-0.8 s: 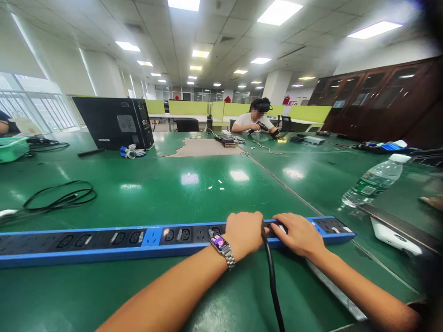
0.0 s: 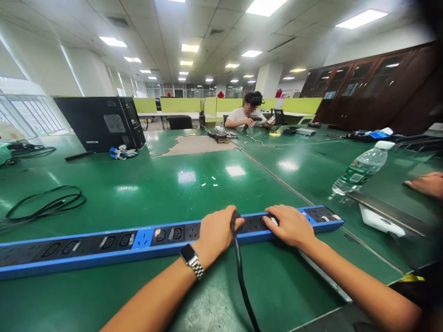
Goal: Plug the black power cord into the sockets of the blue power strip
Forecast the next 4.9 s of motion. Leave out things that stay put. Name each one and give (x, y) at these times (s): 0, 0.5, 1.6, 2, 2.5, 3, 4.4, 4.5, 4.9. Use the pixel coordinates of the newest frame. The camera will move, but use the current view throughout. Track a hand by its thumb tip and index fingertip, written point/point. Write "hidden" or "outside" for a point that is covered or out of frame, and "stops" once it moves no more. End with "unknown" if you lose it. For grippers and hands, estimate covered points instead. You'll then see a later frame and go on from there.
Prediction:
black power cord: (239, 266) (267, 266) (279, 275) (279, 275) (280, 268) (282, 273) (81, 288) (64, 285) (28, 293)
left hand: (246, 222)/(241, 216) (255, 213)/(253, 210) (281, 132)/(262, 150) (236, 201)/(237, 206) (252, 246)/(240, 220) (233, 231)/(232, 201) (92, 240)/(107, 226) (92, 239)/(102, 225) (65, 231)/(69, 221)
right hand: (264, 216)/(264, 215) (263, 217)/(265, 215) (263, 216)/(265, 216) (264, 216)/(265, 216) (249, 214)/(253, 241) (249, 230)/(240, 257) (256, 220)/(255, 212) stops

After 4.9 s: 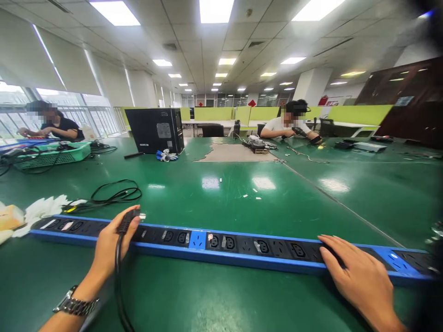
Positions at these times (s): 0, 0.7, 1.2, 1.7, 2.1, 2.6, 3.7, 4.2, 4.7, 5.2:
black power cord: (118, 266) (129, 282) (119, 287) (168, 280) (190, 287) (239, 287) (325, 311) (369, 328) (225, 299) (108, 275)
left hand: (142, 220)/(141, 210) (152, 236)/(155, 225) (152, 239)/(154, 224) (190, 234)/(191, 226) (202, 243)/(203, 230) (252, 236)/(248, 237) (326, 244)/(308, 240) (335, 248)/(329, 246) unknown
right hand: (323, 250)/(317, 238) (323, 250)/(317, 238) (323, 249)/(317, 238) (322, 249)/(317, 238) (324, 248)/(317, 239) (324, 248)/(317, 239) (348, 250)/(326, 239) (346, 250)/(324, 242) (338, 248)/(322, 241) (334, 248)/(321, 241)

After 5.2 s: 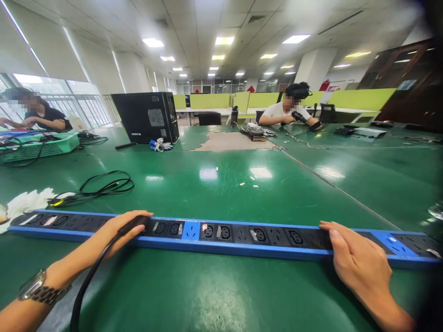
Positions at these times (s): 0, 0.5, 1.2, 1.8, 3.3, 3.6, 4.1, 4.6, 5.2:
black power cord: (95, 267) (151, 269) (206, 273) (237, 278) (345, 304) (370, 315) (94, 272) (99, 278) (142, 279)
left hand: (144, 228)/(152, 214) (186, 216)/(187, 210) (229, 221)/(228, 210) (253, 224)/(248, 224) (326, 233)/(314, 231) (338, 234)/(334, 228) (136, 202)/(135, 195) (146, 225)/(149, 214) (177, 219)/(178, 213)
right hand: (332, 231)/(319, 225) (333, 231)/(319, 224) (336, 230)/(319, 225) (337, 229)/(319, 224) (339, 229)/(319, 224) (341, 231)/(319, 225) (339, 230)/(320, 226) stops

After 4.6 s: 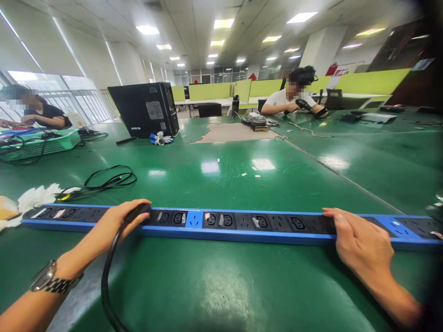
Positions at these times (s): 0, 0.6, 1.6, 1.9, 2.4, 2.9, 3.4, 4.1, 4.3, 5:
black power cord: (107, 266) (148, 266) (238, 267) (250, 280) (328, 286) (342, 289) (342, 277) (118, 265) (114, 263) (193, 259)
left hand: (150, 216)/(152, 207) (180, 210)/(181, 204) (247, 214)/(239, 214) (245, 223)/(244, 218) (330, 220)/(318, 220) (325, 220)/(313, 219) (314, 182)/(300, 174) (151, 221)/(153, 208) (146, 210)/(145, 198) (217, 215)/(215, 201)

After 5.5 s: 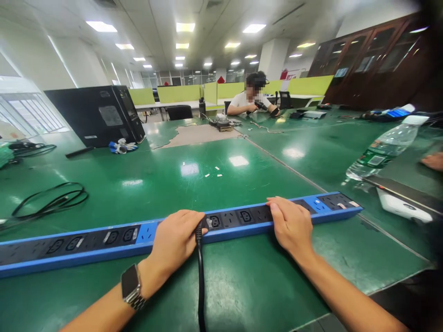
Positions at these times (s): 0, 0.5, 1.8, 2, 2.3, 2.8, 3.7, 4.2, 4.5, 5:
black power cord: (201, 269) (283, 263) (290, 250) (289, 240) (285, 233) (292, 242) (107, 289) (95, 301) (115, 282) (169, 268)
left hand: (207, 227)/(206, 218) (267, 212)/(264, 209) (160, 243)/(155, 218) (160, 227)/(155, 210) (154, 227)/(157, 211) (167, 234)/(156, 213) (68, 224)/(77, 233) (74, 225)/(86, 231) (79, 224)/(92, 223) (112, 223)/(100, 242)
right hand: (274, 205)/(265, 204) (278, 205)/(265, 205) (269, 200)/(259, 200) (262, 190)/(255, 193) (258, 183)/(265, 190) (248, 195)/(258, 200) (89, 229)/(93, 236) (84, 241)/(96, 232) (100, 206)/(103, 210) (145, 218)/(148, 221)

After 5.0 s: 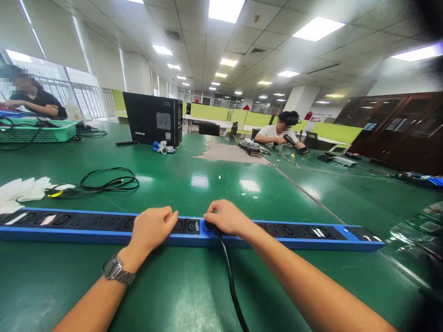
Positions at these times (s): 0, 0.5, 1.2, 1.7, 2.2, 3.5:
black power cord: (229, 271) (226, 273) (287, 279) (275, 288) (358, 292) (222, 277)
left hand: (176, 213)/(165, 227) (190, 220)/(191, 216) (190, 222)/(190, 217) (191, 222)/(191, 217) (190, 222)/(190, 217) (168, 210)/(166, 213)
right hand: (207, 217)/(208, 221) (209, 208)/(209, 211) (247, 218)/(249, 223) (244, 220)/(243, 222) (304, 222)/(299, 223) (204, 219)/(203, 223)

